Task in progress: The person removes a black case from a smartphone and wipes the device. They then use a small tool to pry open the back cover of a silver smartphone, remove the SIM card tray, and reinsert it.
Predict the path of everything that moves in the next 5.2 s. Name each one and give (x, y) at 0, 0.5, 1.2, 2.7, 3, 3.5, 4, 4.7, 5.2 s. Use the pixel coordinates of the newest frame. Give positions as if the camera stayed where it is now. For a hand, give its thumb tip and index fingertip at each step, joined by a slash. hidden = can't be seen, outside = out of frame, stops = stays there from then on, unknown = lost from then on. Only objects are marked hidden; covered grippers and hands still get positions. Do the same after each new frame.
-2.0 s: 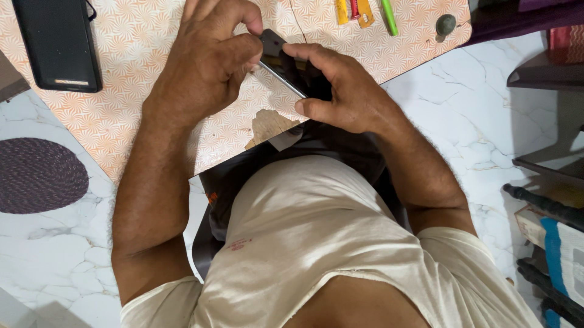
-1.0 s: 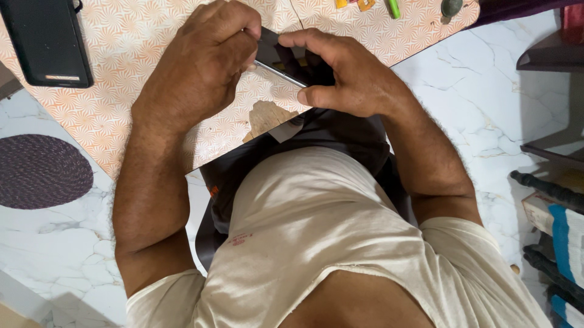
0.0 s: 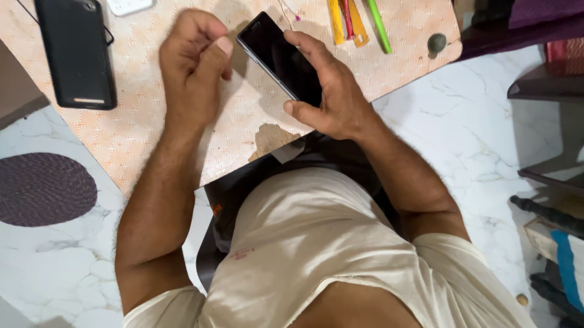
silver smartphone with black screen: (281, 60) (276, 47) (275, 44) (276, 43) (274, 43) (276, 42) (274, 41) (279, 40) (285, 38)
left hand: (229, 36)/(225, 42) (236, 40)/(240, 54) (239, 39)/(245, 48) (244, 37)/(245, 52) (243, 38)/(245, 50) (243, 37)/(247, 50) (235, 38)/(242, 48) (230, 42)/(239, 52) (216, 33)/(225, 47)
right hand: (291, 105)/(293, 33) (279, 95)/(293, 24) (277, 92)/(297, 23) (280, 87)/(291, 21) (279, 86)/(290, 21) (279, 85)/(293, 22) (276, 85)/(291, 19) (279, 83)/(295, 18) (282, 81)/(303, 17)

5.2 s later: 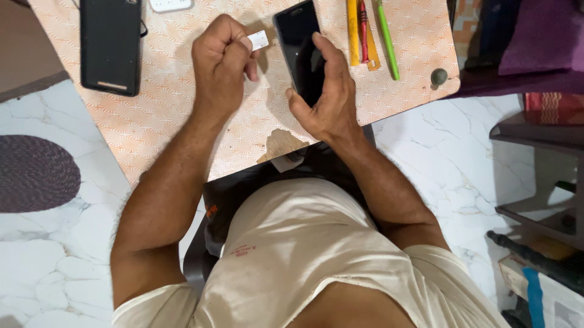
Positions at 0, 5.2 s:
small white SIM card tray: (257, 40) (220, 96)
right hand: (293, 90)/(321, 35) (240, 94)/(245, 97)

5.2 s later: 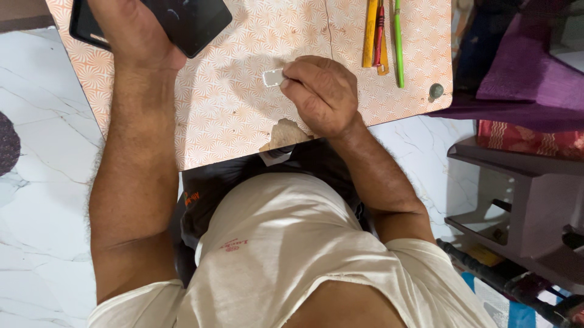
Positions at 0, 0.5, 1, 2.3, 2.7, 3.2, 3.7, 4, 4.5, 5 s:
small white SIM card tray: (274, 77) (249, 44) hidden (212, 42) stops
right hand: (281, 80)/(287, 83) (259, 38)/(252, 36) (244, 60)/outside (313, 110)/(304, 47) (312, 113)/(302, 50) (315, 115)/(302, 50) stops

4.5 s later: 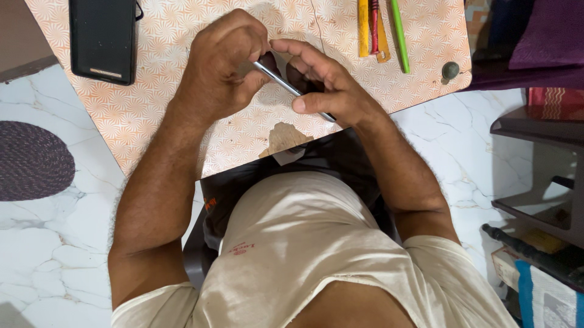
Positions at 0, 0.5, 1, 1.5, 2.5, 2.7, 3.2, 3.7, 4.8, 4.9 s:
silver smartphone with black screen: (292, 83) (292, 84) (291, 84) (292, 84) (298, 78) (298, 79) (298, 72) (308, 42) (271, 44) (255, 41)
left hand: (264, 71)/(246, 60) (261, 71)/(250, 62) (265, 70)/(254, 61) (261, 70)/(255, 66) (289, 77)/(266, 63) (293, 82)/(266, 73) (283, 85)/(280, 32) (284, 68)/(284, 55) (254, 24)/outside (224, 7)/outside
right hand: (297, 109)/(275, 44) (296, 109)/(276, 47) (295, 110)/(276, 47) (291, 108)/(276, 47) (294, 113)/(289, 45) (297, 116)/(285, 47) (286, 105)/(305, 40) (329, 41)/outside (268, 68)/outside (274, 55)/outside

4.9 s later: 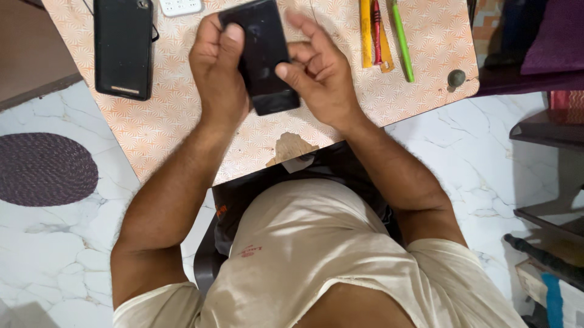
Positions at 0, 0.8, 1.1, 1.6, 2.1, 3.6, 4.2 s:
silver smartphone with black screen: (260, 56) (227, 69) (230, 73) (232, 73) (233, 64) (263, 43) (285, 64)
left hand: (231, 28)/(243, 21) (200, 18)/(239, 33) (204, 18)/(235, 36) (199, 20)/(225, 44) (193, 15)/(221, 26) (278, 58)/(229, 6) (277, 67)/(254, 23)
right hand: (279, 69)/(288, 14) (244, 146)/(239, 86) (245, 142)/(240, 97) (245, 131)/(246, 117) (251, 122)/(246, 98) (304, 45)/(286, 38) (294, 92)/(273, 42)

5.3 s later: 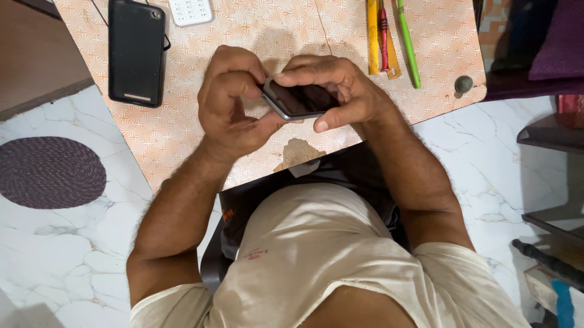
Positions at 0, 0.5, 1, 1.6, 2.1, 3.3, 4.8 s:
silver smartphone with black screen: (301, 98) (303, 101) (301, 105) (312, 118) (312, 115) (302, 89) (301, 86)
left hand: (296, 113)/(257, 94) (302, 114)/(260, 95) (299, 119)/(256, 90) (302, 124)/(271, 103) (299, 115)/(274, 106) (295, 93)/(270, 85) (292, 83)/(266, 70)
right hand: (322, 135)/(282, 84) (328, 137)/(282, 90) (333, 140)/(287, 95) (344, 139)/(302, 101) (341, 139)/(299, 101) (312, 125)/(280, 63) (302, 117)/(275, 59)

